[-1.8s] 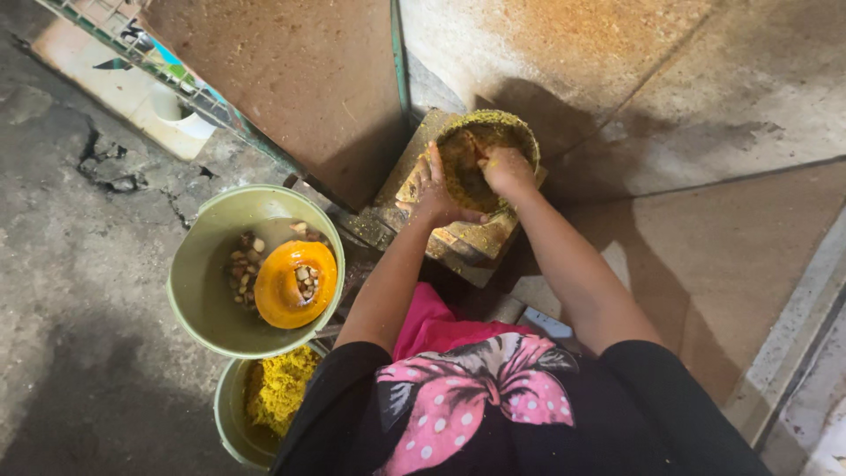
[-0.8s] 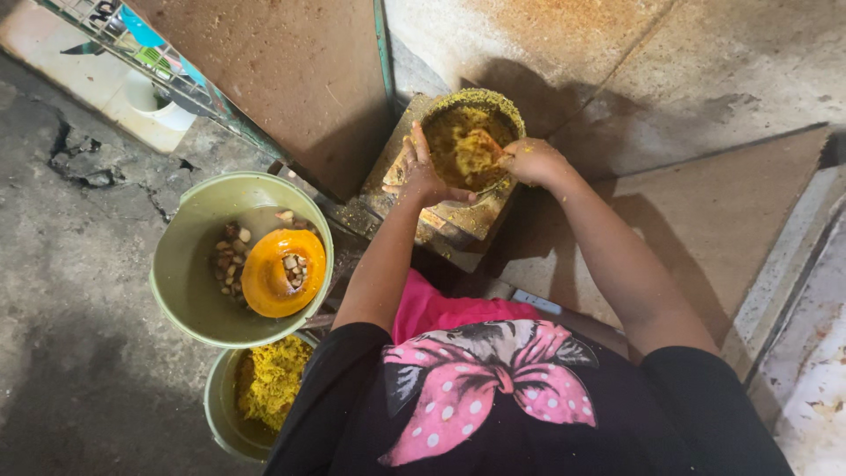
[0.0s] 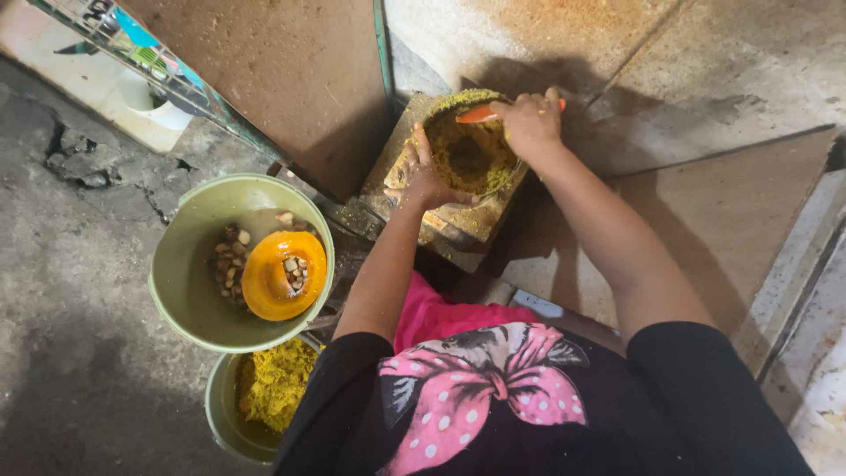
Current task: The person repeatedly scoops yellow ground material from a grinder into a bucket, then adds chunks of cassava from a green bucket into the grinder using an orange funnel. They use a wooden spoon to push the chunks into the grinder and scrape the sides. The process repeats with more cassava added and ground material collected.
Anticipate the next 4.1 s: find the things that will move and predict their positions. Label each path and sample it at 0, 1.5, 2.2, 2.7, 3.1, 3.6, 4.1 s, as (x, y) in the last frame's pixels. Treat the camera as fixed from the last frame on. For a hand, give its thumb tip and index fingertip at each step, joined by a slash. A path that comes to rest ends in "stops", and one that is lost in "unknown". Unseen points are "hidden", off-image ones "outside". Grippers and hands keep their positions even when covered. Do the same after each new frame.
orange plastic spoon: (494, 112) (491, 162) (497, 133) (467, 147) (478, 175) (487, 160) (492, 173)
right hand: (513, 117)/(495, 109) (486, 166)/(490, 168) (510, 147)/(510, 147) (470, 151)/(463, 136) (480, 185)/(475, 177) (494, 173)/(490, 164) (506, 179)/(503, 167)

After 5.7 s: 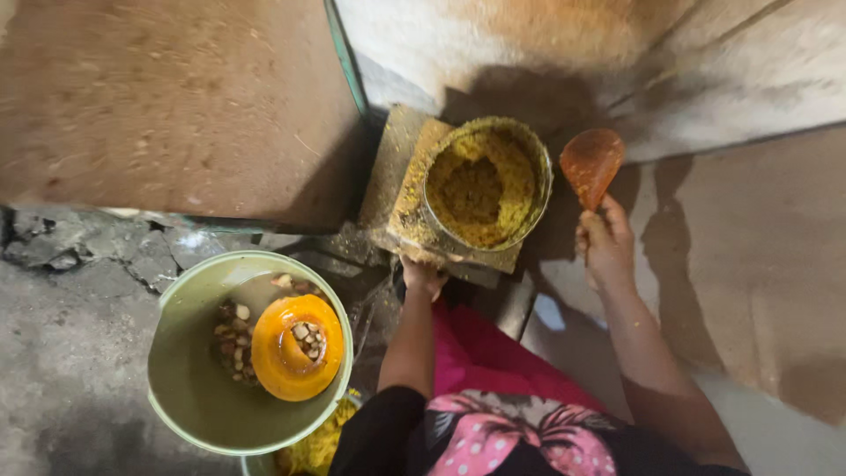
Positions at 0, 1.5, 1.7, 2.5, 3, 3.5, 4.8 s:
orange plastic spoon: (591, 178) hidden hidden (489, 200) (518, 184) (410, 263) (389, 330)
lump of yellow ground cassava: hidden hidden hidden (466, 176) (491, 161) (378, 245) hidden
left hand: (432, 276)/(426, 253) (447, 175)/(417, 156) (441, 175)/(417, 161) (440, 179)/(413, 161) (431, 185)/(423, 165) (332, 270)/(333, 234) (309, 348)/(332, 320)
right hand: (586, 214)/(591, 191) (473, 193)/(476, 202) (448, 176)/(448, 183) (478, 200)/(487, 205) (511, 191)/(507, 183) (411, 268)/(390, 245) (417, 343)/(409, 332)

